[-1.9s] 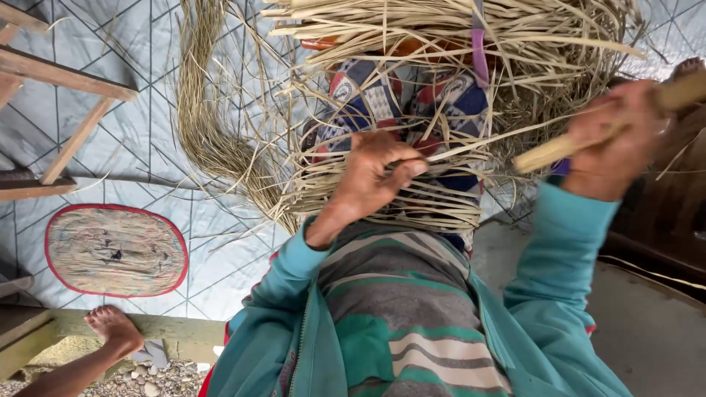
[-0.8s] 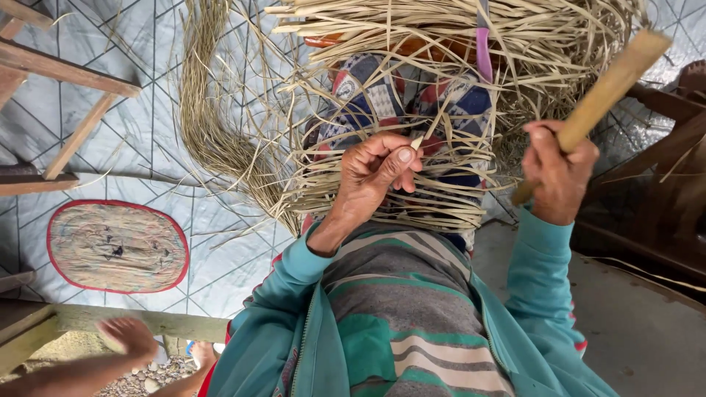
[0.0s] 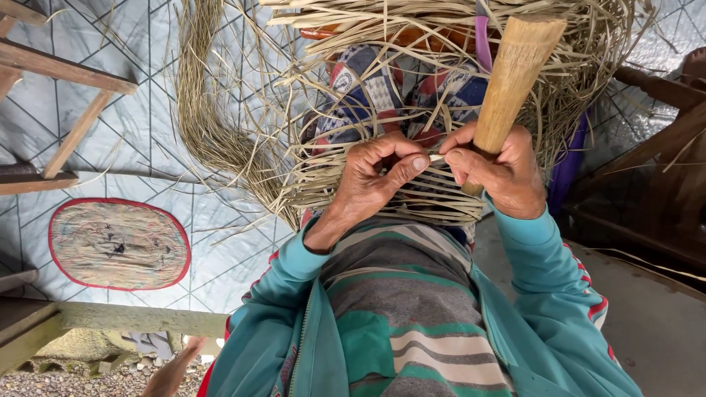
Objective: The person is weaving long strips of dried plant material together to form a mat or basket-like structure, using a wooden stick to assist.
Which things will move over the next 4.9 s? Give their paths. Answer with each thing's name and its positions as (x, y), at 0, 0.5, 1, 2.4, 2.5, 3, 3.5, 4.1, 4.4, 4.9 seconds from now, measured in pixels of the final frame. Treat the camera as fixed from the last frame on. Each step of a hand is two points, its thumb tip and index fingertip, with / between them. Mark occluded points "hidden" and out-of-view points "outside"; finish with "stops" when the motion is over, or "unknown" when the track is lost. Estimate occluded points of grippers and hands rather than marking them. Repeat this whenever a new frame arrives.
flat wooden stick: (507, 97) (497, 102) (493, 107) (440, 166) (440, 168) (426, 181) (433, 174) (458, 159) (459, 157) (468, 152)
single dried leaf strip: (436, 158) (437, 160) (427, 136) (426, 124) stops
left hand: (426, 158)/(426, 148) (428, 157)/(428, 144) (428, 152)/(429, 147) (412, 150)/(418, 145) (413, 150)/(418, 143) (423, 154)/(421, 152) (408, 147)/(419, 150) (418, 151)/(426, 154) (418, 150)/(426, 151) (417, 156)/(424, 156)
right hand: (447, 155)/(442, 145) (445, 158)/(441, 155) (436, 155)/(435, 155) (432, 144)/(429, 148) (431, 143)/(428, 148) (422, 142)/(417, 151) (414, 150)/(425, 152) (436, 149)/(434, 156) (435, 150)/(433, 159) (428, 155)/(428, 157)

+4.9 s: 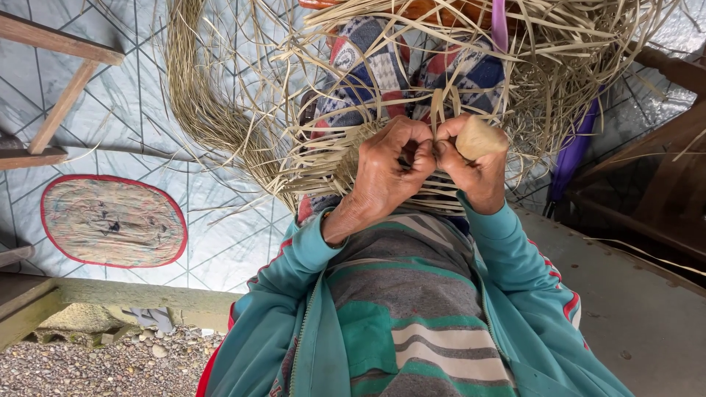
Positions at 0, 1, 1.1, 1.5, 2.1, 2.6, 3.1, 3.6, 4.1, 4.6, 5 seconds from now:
flat wooden stick: (478, 140) (510, 109) (504, 113) (463, 133) (475, 140) (465, 140) (505, 108) (490, 111) (500, 101) (520, 129) (523, 131)
single dried leaf strip: (437, 110) (442, 111) (442, 112) (439, 108) (442, 108) (442, 108) (438, 111) (426, 113) (438, 139) (439, 146) (441, 149)
left hand: (423, 144)/(432, 145) (436, 141)/(443, 134) (435, 142)/(439, 135) (427, 141)/(437, 133) (426, 141)/(438, 133) (427, 142)/(436, 132) (426, 142)/(436, 135) (427, 137)/(434, 135) (421, 137)/(429, 142) (432, 141)/(434, 149) (435, 146)/(436, 160)
right hand: (434, 143)/(435, 146) (441, 142)/(442, 142) (442, 140)/(443, 140) (441, 144)/(439, 149) (442, 145)/(436, 147) (442, 135)/(440, 144) (441, 140)/(443, 140) (442, 140)/(438, 135) (440, 146)/(436, 141) (446, 145)/(448, 140) (447, 147)/(449, 147)

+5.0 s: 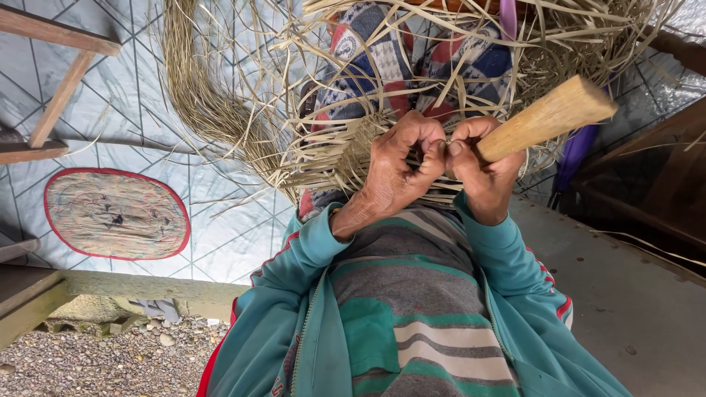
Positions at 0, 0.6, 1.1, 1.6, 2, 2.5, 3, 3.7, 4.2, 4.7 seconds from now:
flat wooden stick: (533, 125) (526, 120) (494, 141) (529, 133) (543, 111) (558, 100) (573, 104) (597, 104) (599, 125) (668, 123)
single dried leaf strip: (447, 143) (448, 144) (447, 145) (446, 149) (453, 144) (461, 145) (473, 144) (486, 143) (482, 146) (517, 131)
left hand: (440, 140)/(441, 155) (446, 144)/(452, 136) (441, 142)/(450, 140) (433, 142)/(445, 149) (443, 137)/(450, 146) (449, 133)/(458, 140) (463, 147)/(464, 144) (468, 147)/(469, 154) (475, 146)/(479, 151) (469, 150)/(469, 152)
right hand: (452, 141)/(455, 141) (451, 144)/(452, 144) (453, 145)/(449, 147) (453, 148)/(454, 147) (458, 143)/(460, 143) (470, 144)/(468, 139) (481, 142)/(479, 139) (501, 139)/(504, 136) (491, 135)/(491, 137) (573, 118)/(581, 121)

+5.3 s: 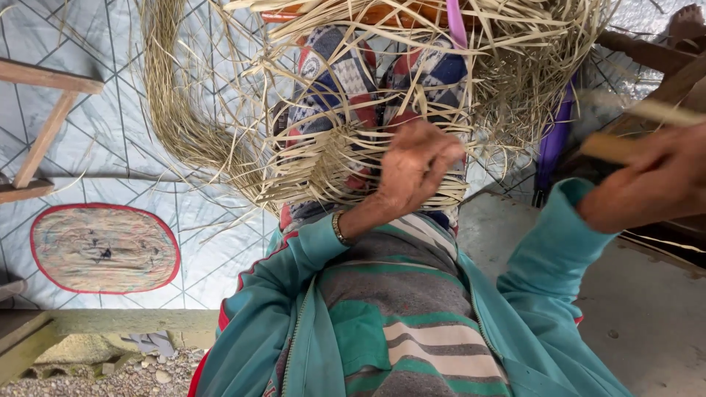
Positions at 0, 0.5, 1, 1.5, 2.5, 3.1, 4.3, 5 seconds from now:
flat wooden stick: (623, 150) (613, 163) (466, 105) (577, 94) (504, 84) (583, 54) (633, 87) outside
single dried leaf strip: (651, 110) (465, 92) (336, 97) (447, 152) (483, 82) (426, 105) (388, 94) (433, 114)
left hand: (456, 154)/(459, 150) (291, 56)/(310, 48) (370, 81)/(383, 93) (402, 164)/(417, 173) (418, 121)/(428, 127) (337, 153)/(340, 151) (215, 122)/(223, 130) (162, 133)/(178, 143)
right hand: outside/(663, 167) (663, 117)/(671, 123) (439, 149)/(421, 145) (533, 110)/(513, 115) (452, 94)/(441, 91) (552, 38)/(540, 38) (626, 62)/(607, 57) outside

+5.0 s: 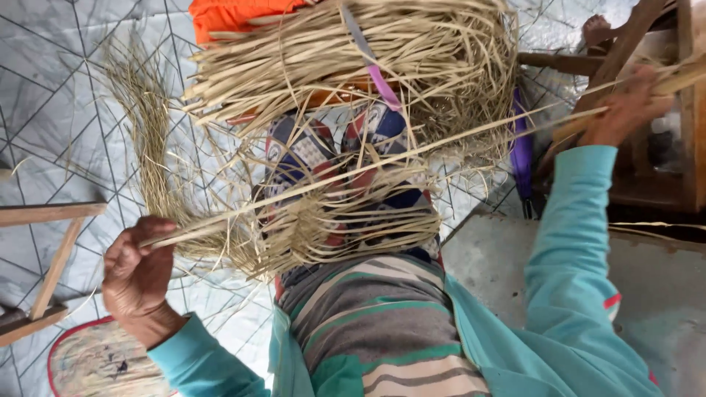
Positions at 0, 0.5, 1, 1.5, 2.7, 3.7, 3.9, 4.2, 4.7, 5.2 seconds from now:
flat wooden stick: (640, 97) (568, 40) hidden hidden (405, 77) stops
single dried leaf strip: (370, 168) (309, 156) (317, 157) (354, 179) (333, 179) (315, 209) (317, 209) (315, 209) (328, 206) hidden
partly woven mat of strips: (312, 224) (312, 224) (312, 224) (312, 224) (312, 224) (297, 239) (295, 241) (289, 240) (281, 240) (283, 232)
left hand: (131, 250)/(148, 254) (260, 202)/(260, 190) (294, 187)/(296, 181) (337, 191)/(338, 189) (311, 201)/(313, 199) (282, 204)/(272, 195) (269, 209)/(270, 208) (252, 212)/(251, 214) (233, 218)/(233, 209) (274, 251)/(279, 257)
right hand: (649, 71)/(659, 84) (559, 67)/(578, 62) unknown

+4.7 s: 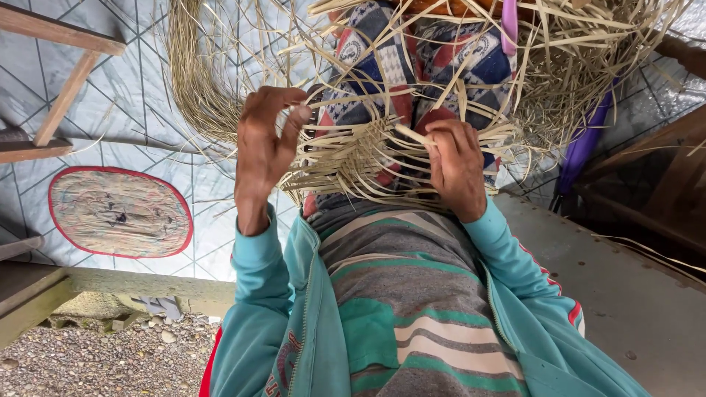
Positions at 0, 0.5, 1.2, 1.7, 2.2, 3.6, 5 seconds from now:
partly woven mat of strips: (364, 152) (369, 145) (365, 148) (368, 155) (355, 153) (358, 160) (350, 163)
left hand: (313, 108)/(313, 97) (333, 164)/(335, 172) (308, 132)/(303, 114) (419, 125)/(420, 108) (413, 134)/(418, 119) (413, 109)/(424, 108) (406, 128)/(407, 119)
right hand: (428, 141)/(425, 141) (430, 185)/(425, 182) (424, 108)/(434, 99) (427, 106)/(435, 111) (423, 95)/(430, 102) (453, 112)/(430, 120) (456, 115)/(451, 100)

